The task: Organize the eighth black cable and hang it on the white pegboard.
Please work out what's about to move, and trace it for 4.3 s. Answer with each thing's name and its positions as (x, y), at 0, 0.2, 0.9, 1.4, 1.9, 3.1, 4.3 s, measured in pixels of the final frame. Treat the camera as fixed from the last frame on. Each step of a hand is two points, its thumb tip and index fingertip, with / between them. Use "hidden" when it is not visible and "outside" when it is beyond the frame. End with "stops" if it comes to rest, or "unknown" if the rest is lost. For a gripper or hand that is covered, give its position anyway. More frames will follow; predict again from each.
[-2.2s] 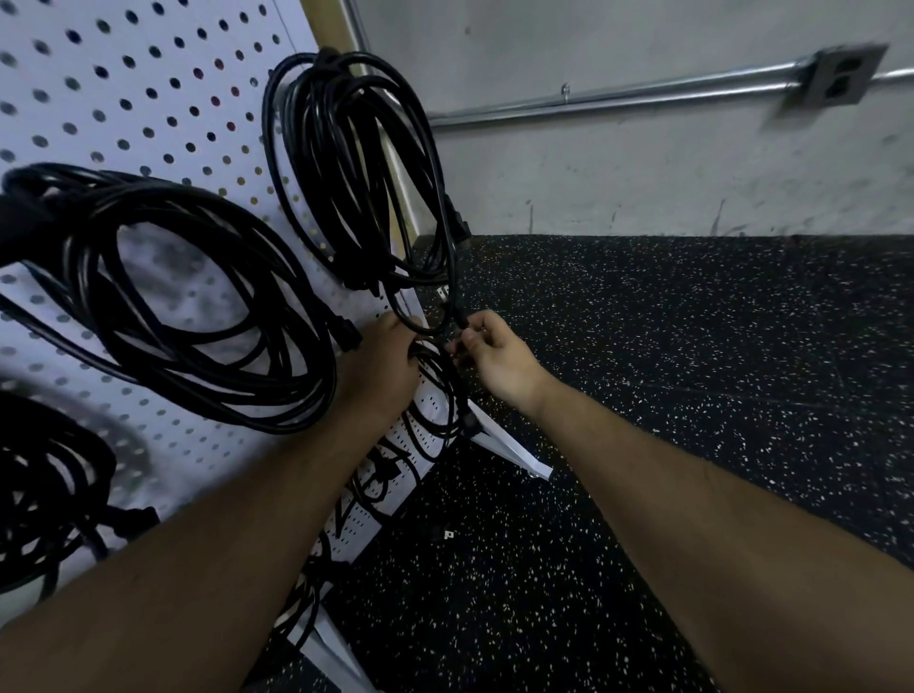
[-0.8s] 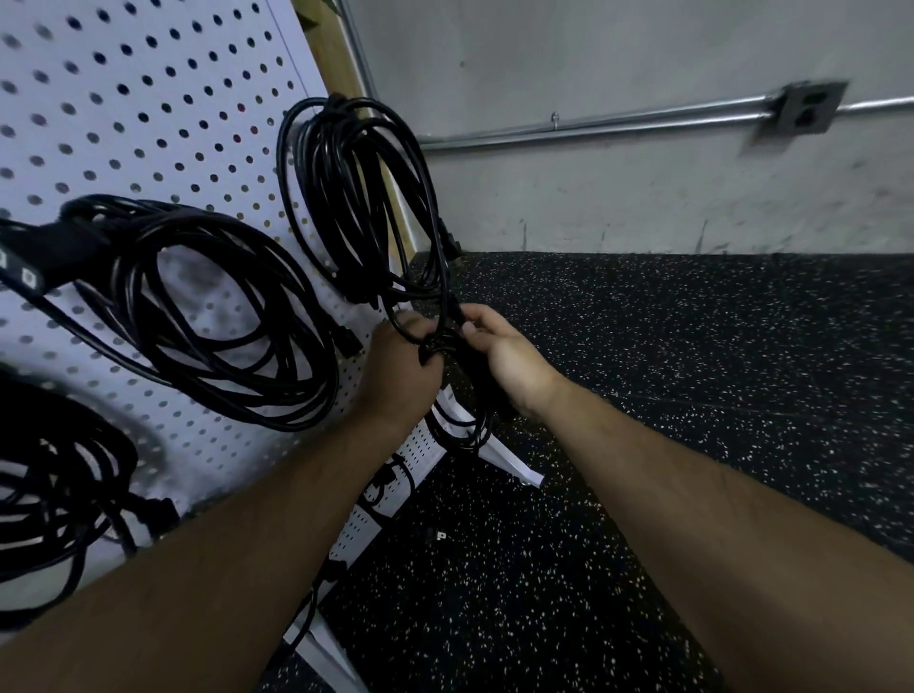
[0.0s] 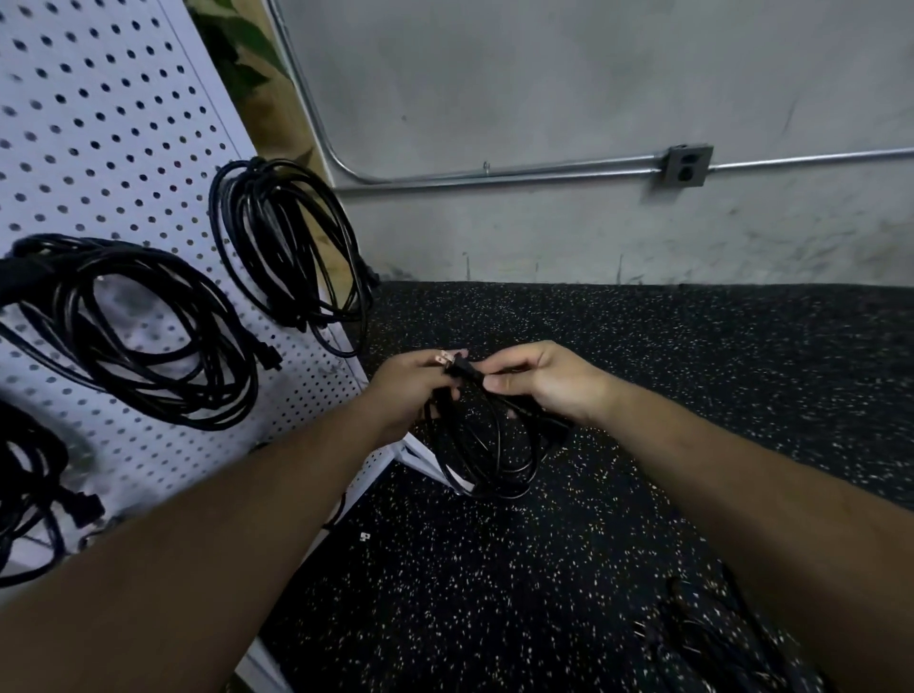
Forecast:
black power cable: (488, 432) (511, 422) (537, 417) (449, 390) (325, 364) (315, 366) (384, 420)
left hand: (460, 381)/(471, 359) (462, 381)/(479, 358) (485, 380)/(484, 349) (431, 382)/(433, 351) (371, 375)/(367, 348) (345, 376)/(341, 361) (403, 404)/(399, 366)
right hand: (483, 385)/(468, 373) (493, 387)/(480, 372) (495, 385)/(507, 360) (444, 370)/(443, 356) (390, 361)/(379, 335) (367, 368)/(355, 351) (417, 405)/(406, 376)

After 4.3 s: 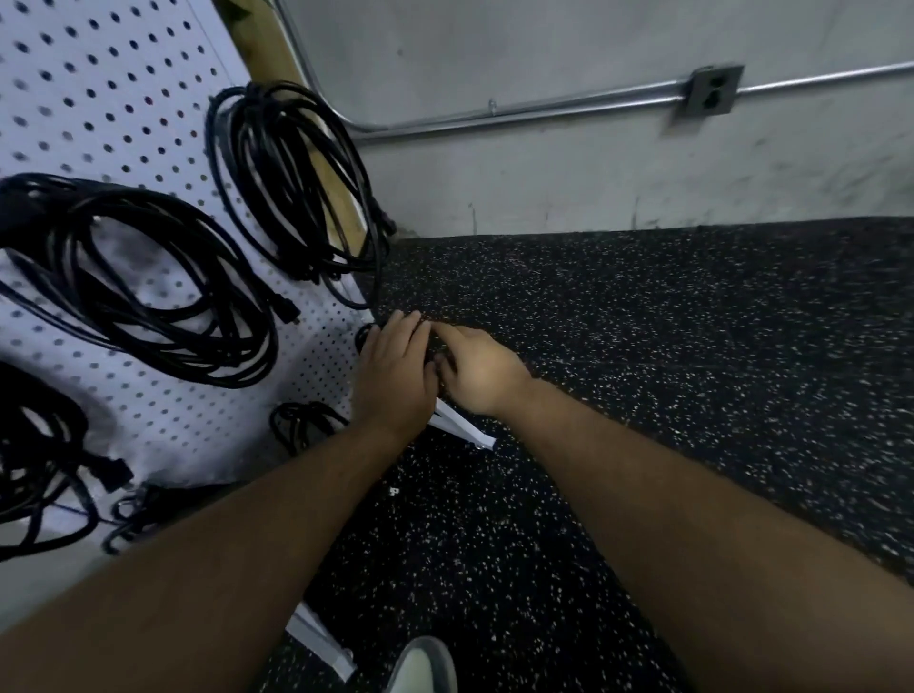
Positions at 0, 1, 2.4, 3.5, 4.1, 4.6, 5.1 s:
left hand: (428, 356)/(420, 317) (720, 640)/(719, 593) outside outside outside outside outside
right hand: (441, 357)/(428, 328) (743, 621)/(744, 616) outside outside outside outside outside

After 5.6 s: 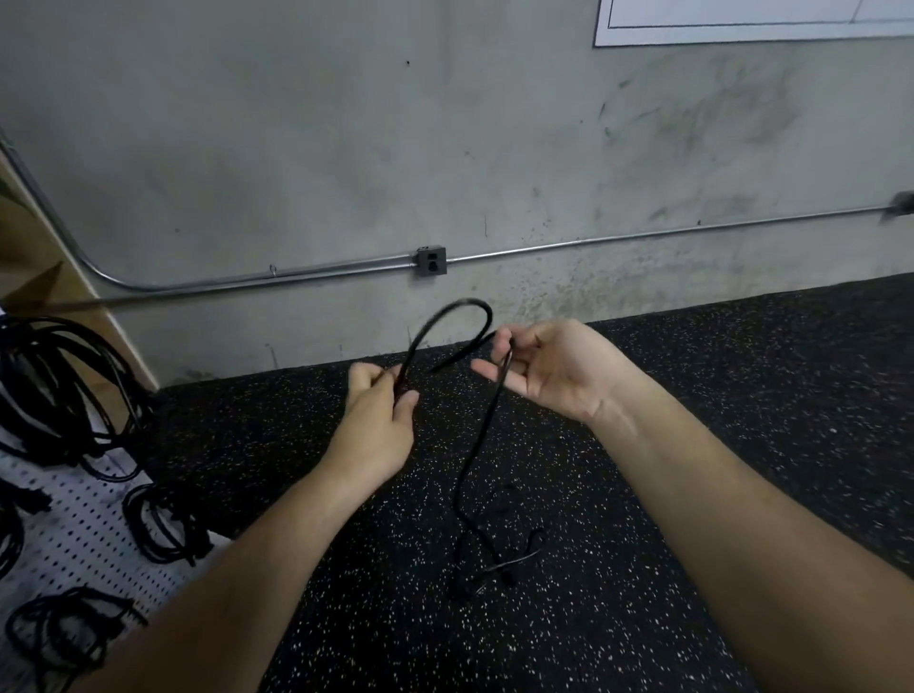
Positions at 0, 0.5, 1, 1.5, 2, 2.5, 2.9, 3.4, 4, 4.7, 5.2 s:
black power cable: (457, 374) (460, 389) (434, 380) (454, 385) (461, 388) (445, 376) (466, 386) (459, 377) (395, 352) (443, 380) (457, 395)
left hand: (411, 390)/(406, 374) (448, 408)/(463, 398) (393, 359)/(414, 351) (410, 383)/(422, 344) (448, 442)/(461, 415) (414, 417)/(420, 382) (426, 435)/(449, 417) (449, 386)/(475, 402) (375, 362)/(404, 373) (414, 407)/(427, 413) (475, 447)/(482, 418)
right hand: (510, 350)/(489, 329) (482, 339)/(470, 302) (517, 390)/(508, 415) (476, 387)/(495, 391) (467, 380)/(482, 375) (514, 359)/(510, 377) (477, 323)/(473, 349) (474, 288)/(451, 305) (470, 440)/(483, 458) (460, 315)/(447, 312) (442, 332)/(432, 307)

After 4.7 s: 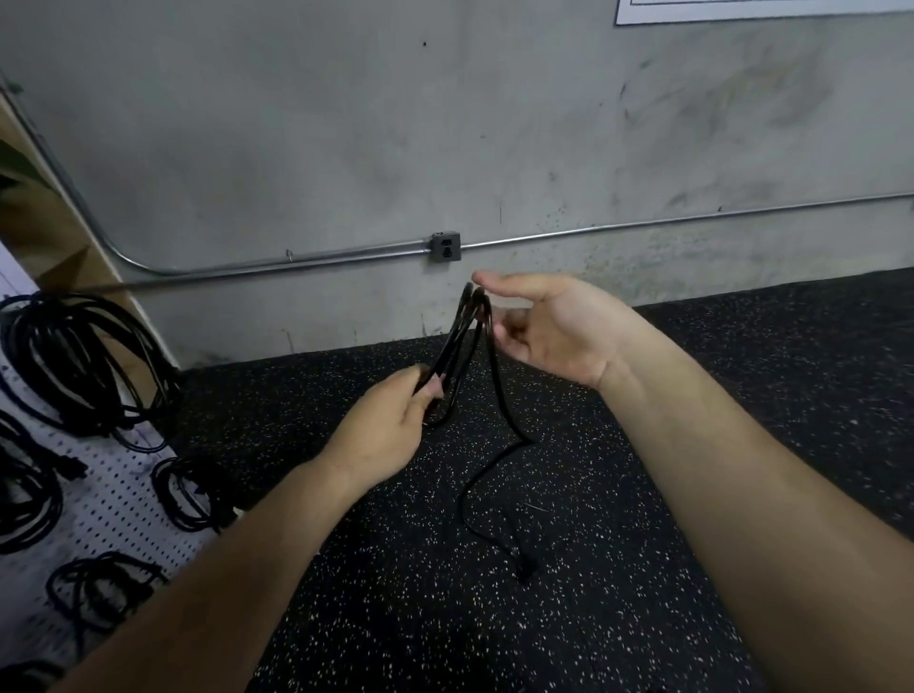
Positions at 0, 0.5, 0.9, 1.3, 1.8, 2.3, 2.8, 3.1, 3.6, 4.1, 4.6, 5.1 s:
black power cable: (461, 357) (476, 371) (479, 374) (449, 362) (415, 338) (442, 354) (470, 370) (476, 367) (420, 334) (406, 351) (463, 367) (448, 355)
left hand: (432, 384)/(444, 390) (492, 422)/(499, 395) (474, 383)/(485, 414) (435, 358)/(460, 368) (386, 343)/(406, 373) (413, 379)/(423, 389) (452, 390)/(473, 405) (466, 388)/(482, 412) (404, 351)/(428, 367) (382, 372)/(402, 370) (439, 397)/(457, 400) (466, 380)/(474, 358)
right hand: (480, 291)/(466, 289) (461, 309)/(452, 284) (481, 291)/(476, 276) (494, 312)/(494, 300) (449, 467)/(455, 477) (498, 336)/(501, 352) (459, 308)/(450, 320) (465, 292)/(451, 306) (468, 458)/(456, 415) (463, 393)/(457, 407) (462, 330)/(449, 327) (430, 308)/(446, 290)

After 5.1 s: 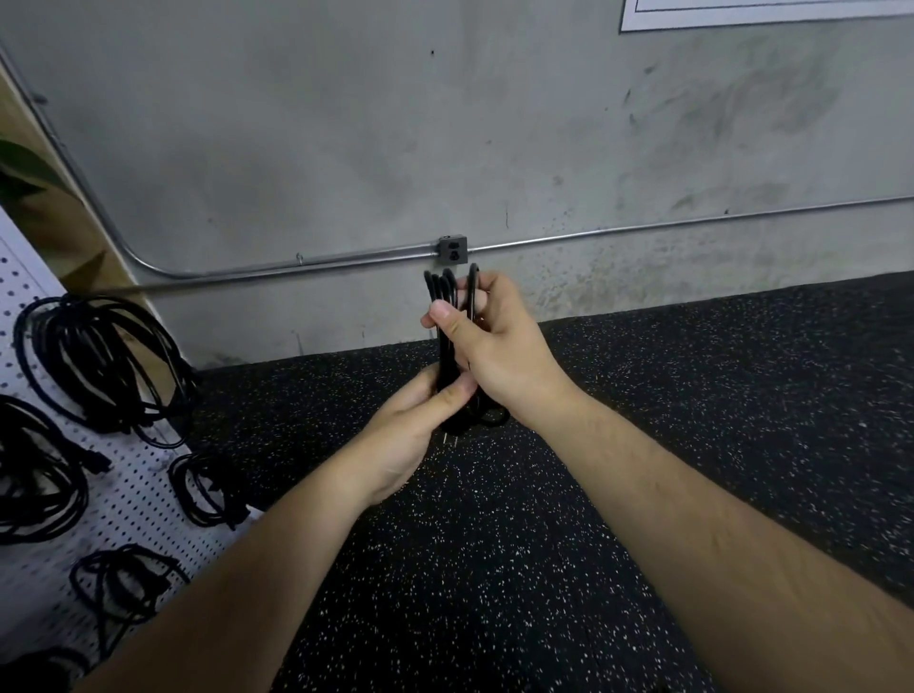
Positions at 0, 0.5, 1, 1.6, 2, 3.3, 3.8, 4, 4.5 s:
black power cable: (457, 354) (424, 353) (391, 357) (374, 369) (405, 417) (285, 409) (286, 420) (278, 427) (115, 335)
left hand: (475, 377)/(482, 357) (425, 374)/(437, 377) (383, 368)/(402, 359) (376, 379)/(397, 376) (393, 413)/(401, 433) (238, 402)/(263, 379) (254, 416)/(276, 408) (242, 424)/(254, 418) (47, 283)/(76, 240)
right hand: (440, 309)/(455, 292) (439, 353)/(437, 347) (440, 460)/(452, 391) (434, 384)/(441, 382) (418, 422)/(405, 358) (257, 485)/(286, 332) (303, 456)/(308, 385) (253, 483)/(306, 422) (154, 291)/(137, 281)

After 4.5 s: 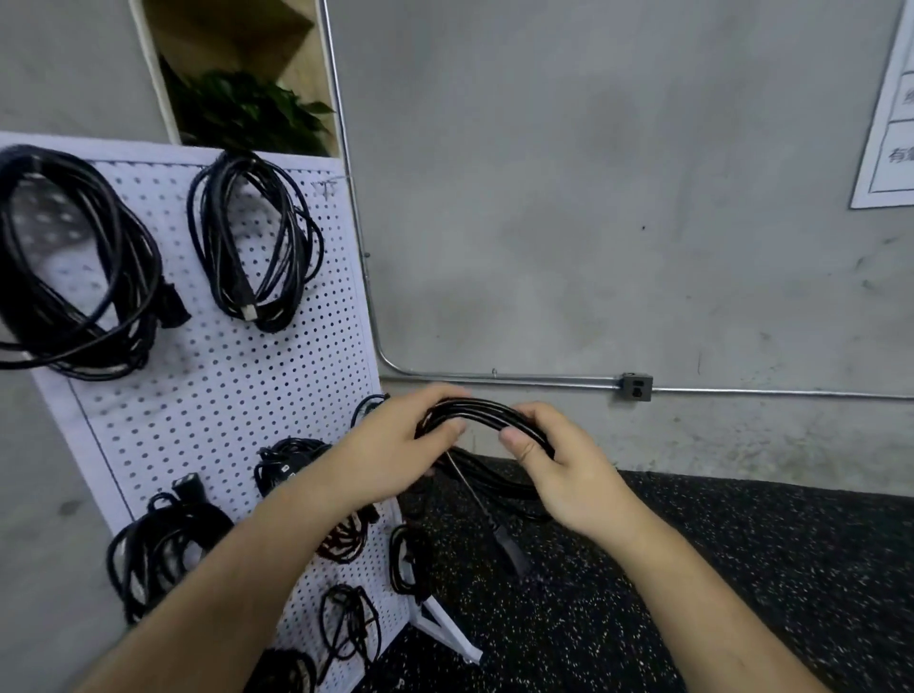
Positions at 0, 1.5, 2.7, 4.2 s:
black power cable: (483, 454) (433, 392) (447, 403) (361, 195)
left hand: (464, 421)/(478, 398) (414, 349)/(424, 260) (420, 386)/(428, 326) (344, 146)/(326, 89)
right hand: (504, 431)/(497, 423) (428, 359)/(451, 270) (433, 338)/(421, 321) (368, 112)/(379, 96)

